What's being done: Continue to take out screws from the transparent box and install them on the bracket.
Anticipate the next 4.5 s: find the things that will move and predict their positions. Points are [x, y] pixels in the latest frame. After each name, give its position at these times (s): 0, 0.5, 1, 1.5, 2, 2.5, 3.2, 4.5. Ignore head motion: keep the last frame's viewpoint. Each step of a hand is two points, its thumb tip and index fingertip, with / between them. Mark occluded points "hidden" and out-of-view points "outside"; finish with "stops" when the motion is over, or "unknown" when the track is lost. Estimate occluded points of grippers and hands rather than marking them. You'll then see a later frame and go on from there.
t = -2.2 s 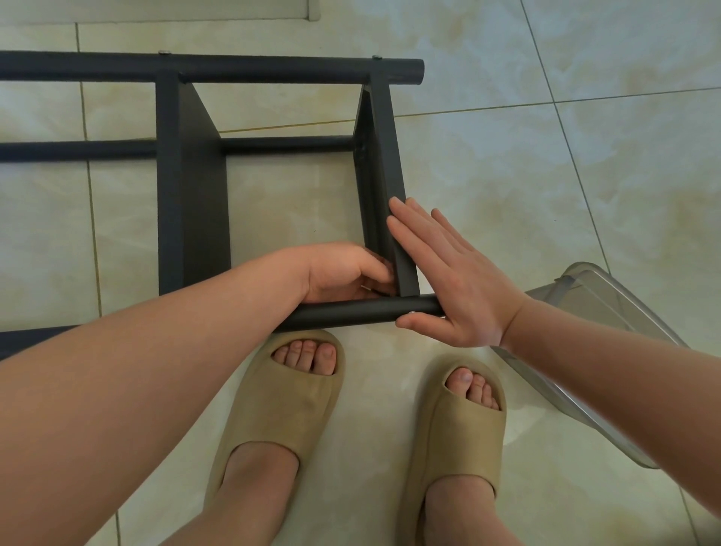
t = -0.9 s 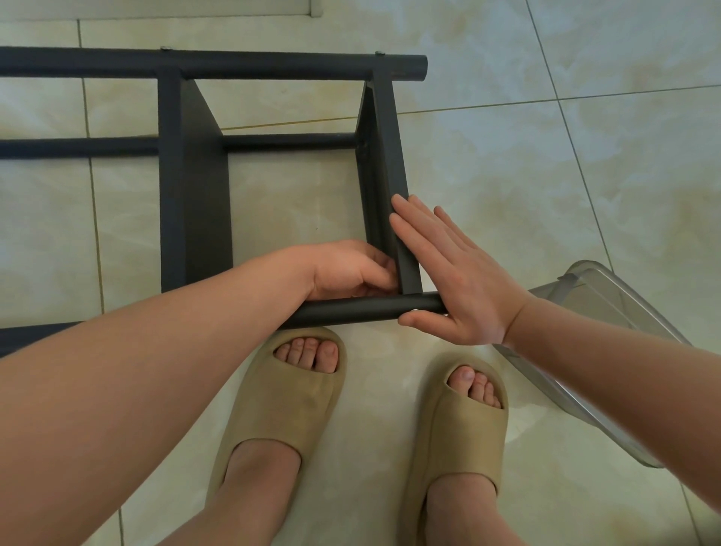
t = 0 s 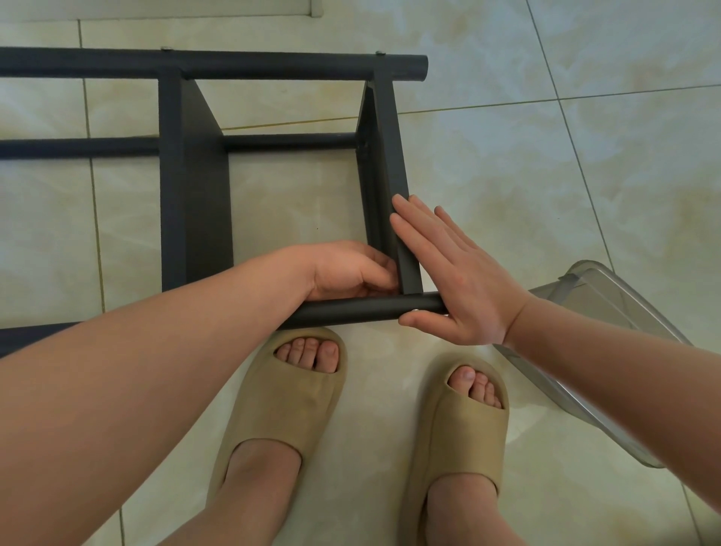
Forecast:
black metal shelf rack: [198, 186] [198, 186] [191, 198] [178, 224] [209, 250] [230, 236] [193, 173] [193, 173]
left hand: [399, 294]/[406, 294] [394, 296]/[410, 287] [308, 341]/[278, 334] [301, 188]/[287, 171] [297, 74]/[309, 79] [288, 7]/[295, 5] [701, 308]/outside [565, 385]/[549, 366]
right hand: [394, 304]/[399, 213] [395, 305]/[400, 214] [398, 312]/[394, 206] [475, 167]/[430, 141] [420, 143]/[460, 14] [388, 86]/outside outside [604, 358]/[590, 350]

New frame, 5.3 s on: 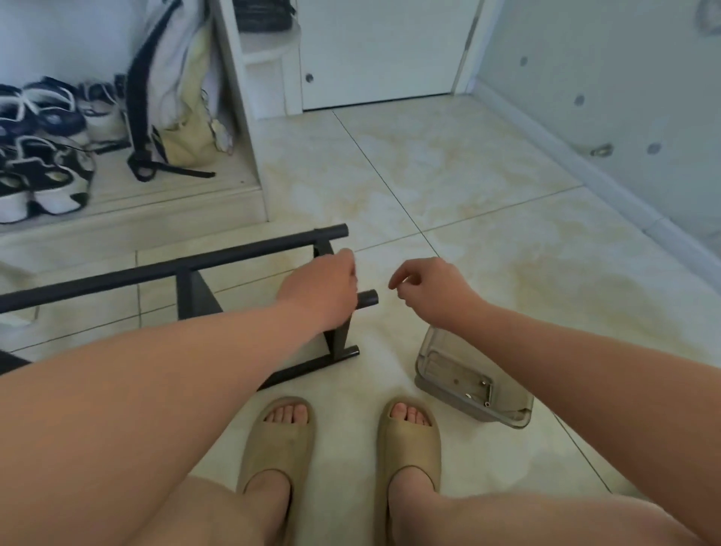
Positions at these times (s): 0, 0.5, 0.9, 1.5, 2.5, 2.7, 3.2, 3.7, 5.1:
black metal shelf rack: [197, 304] [197, 284] [195, 282] [195, 282] [199, 287] [198, 287] [201, 290] [209, 307] [209, 307]
left hand: [349, 272]/[348, 277] [318, 272]/[314, 293] [340, 286]/[336, 306] [338, 288]/[335, 305] [338, 287]/[335, 306] [337, 286]/[336, 302] [339, 288]/[335, 306] [389, 270]/[387, 255] [442, 393]/[438, 384]
right hand: [406, 287]/[390, 290] [373, 302]/[364, 302] [362, 307]/[358, 310] [355, 313]/[353, 314] [348, 310]/[352, 309] [348, 309]/[356, 309] [341, 307]/[367, 302] [430, 319]/[433, 293] [482, 381]/[478, 377]

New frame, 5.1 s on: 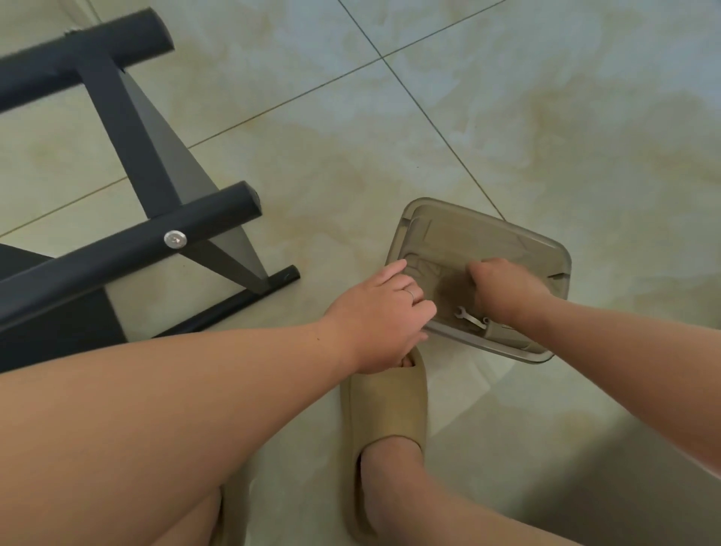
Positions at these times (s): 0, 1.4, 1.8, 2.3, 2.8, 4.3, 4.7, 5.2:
black metal shelf rack: [90, 265] [90, 265] outside outside outside stops
left hand: [423, 330]/[417, 314] outside/[34, 186] [95, 185]/[141, 191] [150, 228]/[174, 249] [179, 270]/[185, 277] [190, 266]/[201, 284] [196, 263]/[196, 285] [195, 263]/[208, 286]
right hand: [482, 290]/[476, 284] [144, 163]/[161, 145] [163, 253]/[218, 241] [170, 323]/[239, 293] [164, 309]/[105, 116] [167, 313]/[95, 108] stops

